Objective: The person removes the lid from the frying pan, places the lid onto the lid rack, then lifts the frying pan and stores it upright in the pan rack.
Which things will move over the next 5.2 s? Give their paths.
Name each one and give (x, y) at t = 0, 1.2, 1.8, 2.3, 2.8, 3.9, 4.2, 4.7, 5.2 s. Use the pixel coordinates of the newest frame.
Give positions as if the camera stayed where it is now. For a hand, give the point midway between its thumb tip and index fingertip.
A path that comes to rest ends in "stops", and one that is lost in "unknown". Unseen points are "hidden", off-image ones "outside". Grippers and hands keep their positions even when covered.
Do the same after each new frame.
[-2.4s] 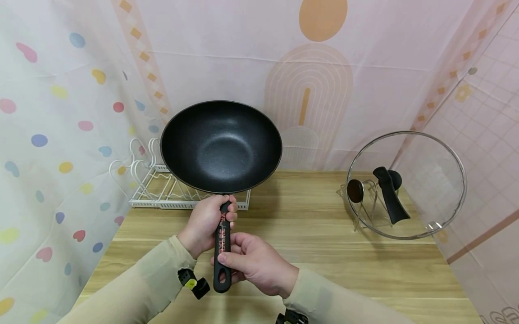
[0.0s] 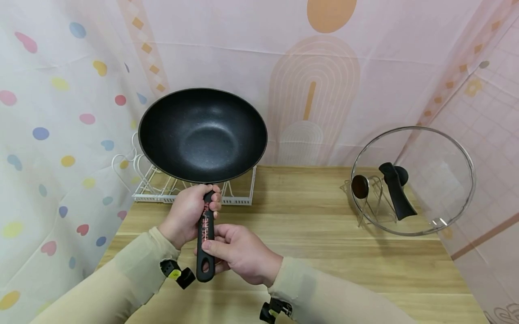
black frying pan: (204, 146) (189, 142) (185, 142) (179, 143) (175, 145) (172, 143) stops
left hand: (206, 189) (195, 185) (191, 186) (186, 187) (183, 188) stops
right hand: (188, 242) (179, 240) (174, 239) (171, 238) (169, 239) (167, 241) stops

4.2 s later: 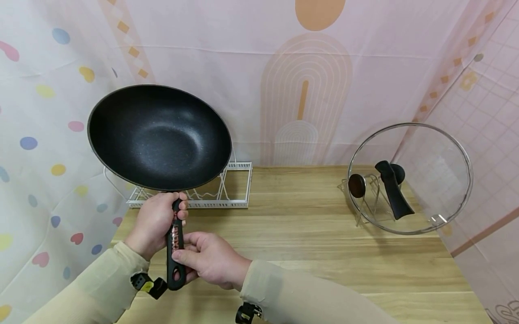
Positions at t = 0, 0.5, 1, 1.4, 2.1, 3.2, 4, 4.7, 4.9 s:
black frying pan: (161, 148) (160, 146) (160, 145) (159, 144) (158, 142) (154, 138) (158, 139) (163, 141) (164, 141)
right hand: (160, 250) (160, 251) (160, 252) (160, 252) (158, 257) (157, 268) (159, 269) stops

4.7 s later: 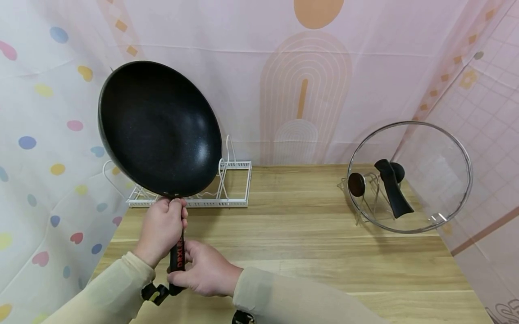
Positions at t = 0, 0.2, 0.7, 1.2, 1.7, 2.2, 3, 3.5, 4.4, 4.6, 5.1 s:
black frying pan: (161, 140) (162, 140) (166, 141) (168, 143) (172, 143) (175, 145) (180, 146) (182, 147) (184, 149) (186, 150) (188, 154)
left hand: (172, 202) (172, 202) (175, 204) (176, 205) (179, 206) (181, 206) (185, 207) (186, 207) (188, 209) (189, 210) (192, 212)
right hand: (160, 269) (161, 268) (163, 270) (164, 270) (165, 270) (167, 270) (171, 269) (172, 269) (177, 270) (179, 270) (182, 272)

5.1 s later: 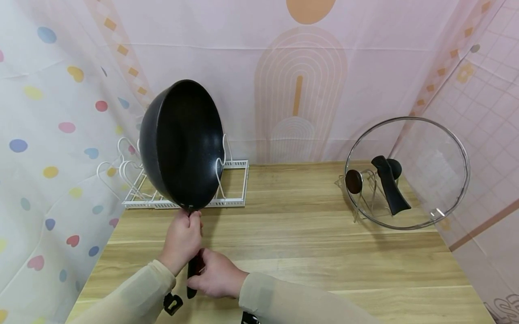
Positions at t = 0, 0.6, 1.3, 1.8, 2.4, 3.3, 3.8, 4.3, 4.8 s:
black frying pan: (183, 154) (186, 159) (189, 163) (191, 165) (192, 166) (193, 168) (194, 170) stops
left hand: (188, 213) (191, 216) (194, 221) (195, 221) (195, 222) (196, 224) stops
right hand: (179, 274) (184, 274) (187, 276) (187, 278) (188, 278) (190, 279) stops

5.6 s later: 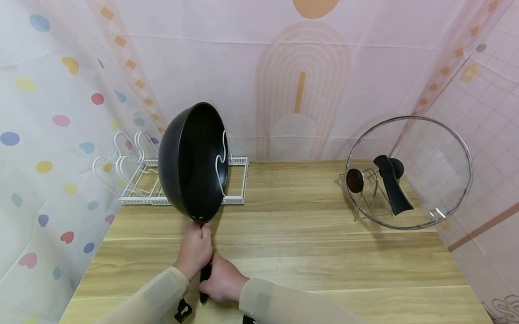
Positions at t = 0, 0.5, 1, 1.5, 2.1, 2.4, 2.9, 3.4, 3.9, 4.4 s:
right hand: (193, 275) (193, 274) (193, 275) (193, 276) (193, 276) (193, 276) (209, 253) (243, 227) (269, 213) (277, 211)

